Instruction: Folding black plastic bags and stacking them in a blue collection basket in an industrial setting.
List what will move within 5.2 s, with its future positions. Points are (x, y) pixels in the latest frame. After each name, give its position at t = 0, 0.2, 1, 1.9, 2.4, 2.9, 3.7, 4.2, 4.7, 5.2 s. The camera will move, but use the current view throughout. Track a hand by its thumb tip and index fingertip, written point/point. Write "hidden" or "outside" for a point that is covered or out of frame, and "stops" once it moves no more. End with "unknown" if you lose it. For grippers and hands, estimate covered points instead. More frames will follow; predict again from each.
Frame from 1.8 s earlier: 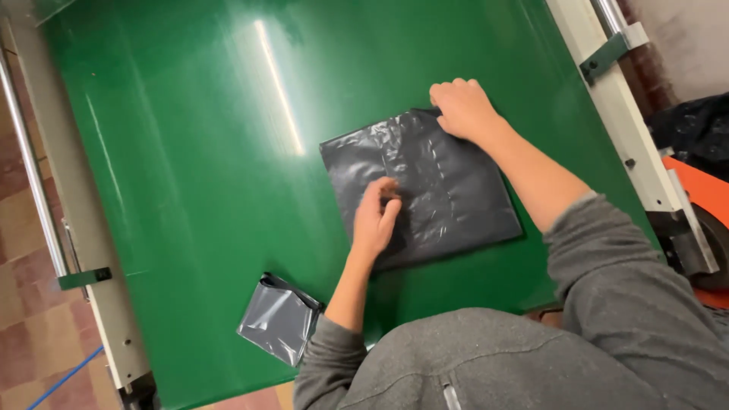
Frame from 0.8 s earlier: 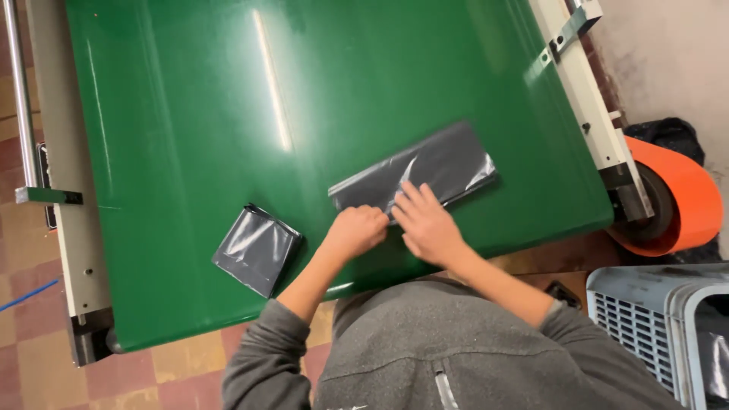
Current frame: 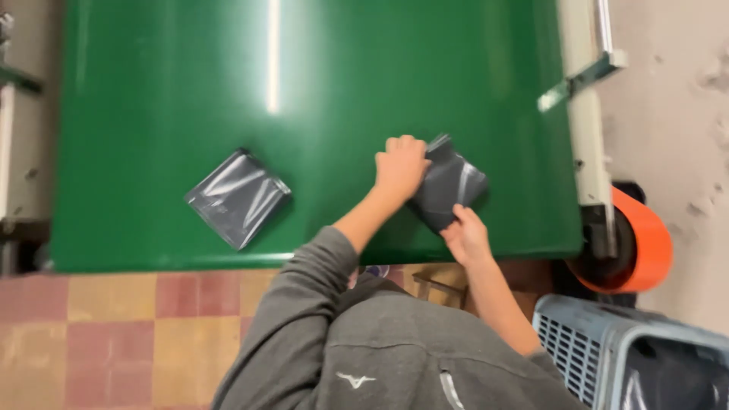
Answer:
black plastic bag: (447, 184) (453, 199) (296, 179) outside outside outside hidden hidden hidden hidden
black plastic bag: (238, 198) (238, 198) (252, 142) outside outside outside hidden hidden hidden hidden
black plastic bag: hidden hidden hidden hidden hidden hidden (253, 74) (253, 74) (366, 258) (363, 324)
left hand: (431, 164)/(419, 151) (426, 203)/(419, 190) (282, 157)/(266, 141) outside outside outside (361, 354)/(364, 321) (333, 348)/(326, 313) (316, 358)/(312, 327) (283, 333)/(283, 327)
right hand: (458, 205)/(454, 205) (461, 213)/(465, 204) (306, 187)/(332, 161) outside outside outside (405, 373)/(413, 346) (381, 341)/(387, 304) (389, 367)/(389, 334) (418, 335)/(416, 326)

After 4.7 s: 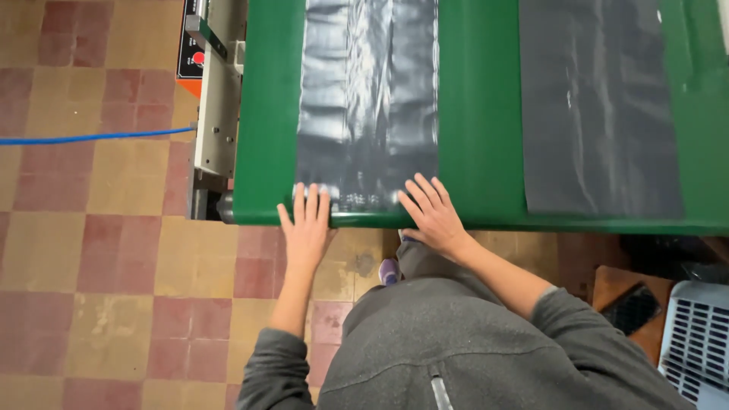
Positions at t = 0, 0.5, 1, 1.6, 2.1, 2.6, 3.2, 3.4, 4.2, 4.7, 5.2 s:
black plastic bag: (368, 108) (367, 169) (351, 189) (354, 168) (374, 178) (382, 222) (416, 214) (425, 225) (480, 141) stops
black plastic bag: (599, 108) (599, 108) (599, 108) (599, 108) (599, 108) (599, 108) (599, 108) (599, 108) (647, 102) (596, 82) (688, 64)
left hand: (334, 230)/(325, 193) (293, 186)/(293, 181) (277, 143)/(275, 141) (321, 144)/(317, 145) (303, 169)/(306, 158) (363, 262)/(355, 257) (386, 191)/(364, 194) (451, 228)/(439, 199) (524, 123)/(521, 126) (489, 89)/(470, 81) (488, 79)/(536, 82)
right hand: (405, 232)/(400, 193) (426, 182)/(424, 175) (375, 133)/(373, 112) (382, 112)/(377, 105) (427, 205)/(422, 199) (372, 267)/(359, 255) (445, 253)/(429, 245) (510, 288)/(500, 271) (687, 121)/(703, 111) (576, 42)/(572, 17) (712, 62)/(719, 55)

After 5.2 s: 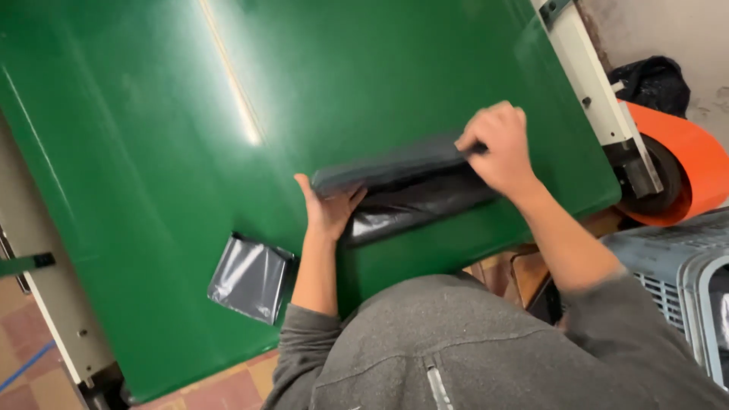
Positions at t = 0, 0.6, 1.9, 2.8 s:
black plastic bag: (251, 278) (251, 278) (251, 278) (400, 239)
black plastic bag: (410, 184) (418, 182) (316, 215) (377, 225)
left hand: (298, 172)/(352, 162) (368, 231)/(366, 228) (283, 217)/(269, 201) (368, 216)/(372, 200)
right hand: (468, 150)/(466, 147) (413, 242)/(399, 220) (340, 222)/(344, 204) (382, 242)/(418, 198)

